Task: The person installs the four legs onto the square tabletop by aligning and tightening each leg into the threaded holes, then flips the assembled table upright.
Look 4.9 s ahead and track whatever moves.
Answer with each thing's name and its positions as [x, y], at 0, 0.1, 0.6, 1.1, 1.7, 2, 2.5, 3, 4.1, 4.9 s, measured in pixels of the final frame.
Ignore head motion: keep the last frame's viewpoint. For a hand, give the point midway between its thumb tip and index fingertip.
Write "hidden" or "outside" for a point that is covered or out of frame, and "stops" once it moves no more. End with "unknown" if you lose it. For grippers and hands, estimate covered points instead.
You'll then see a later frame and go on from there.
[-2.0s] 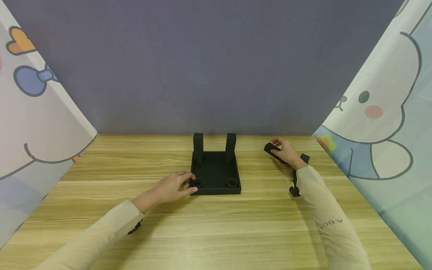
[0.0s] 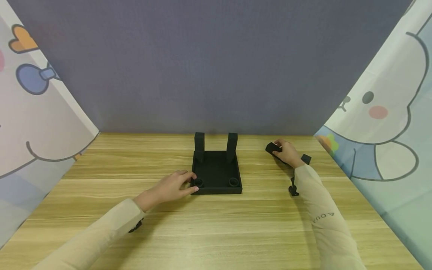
black square table leg: [277, 153] [277, 153] [279, 152] [281, 151] [281, 150] [283, 150] [284, 150] [280, 149] [259, 150] [239, 156]
left hand: [195, 187] [195, 187] [195, 187] [195, 188] [195, 188] [195, 188] [195, 188] [195, 188] [192, 163] [194, 140]
right hand: [276, 147] [277, 147] [279, 146] [280, 145] [282, 145] [284, 145] [285, 142] [284, 141] [263, 144] [242, 150]

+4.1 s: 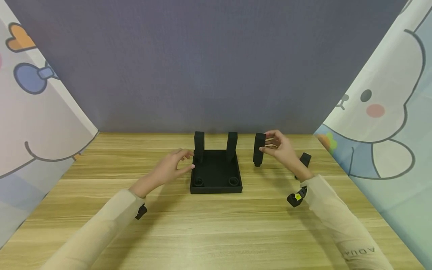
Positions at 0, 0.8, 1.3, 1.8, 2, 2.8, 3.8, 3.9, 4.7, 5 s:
black square table leg: [259, 149] [239, 155] [226, 161] [211, 164] [208, 164] [202, 166] [199, 169] stops
left hand: [192, 163] [194, 139] [197, 134] stops
right hand: [263, 142] [242, 149] [228, 155] [213, 158] [209, 160] [202, 162] [199, 165] [199, 165] [197, 163] [196, 163]

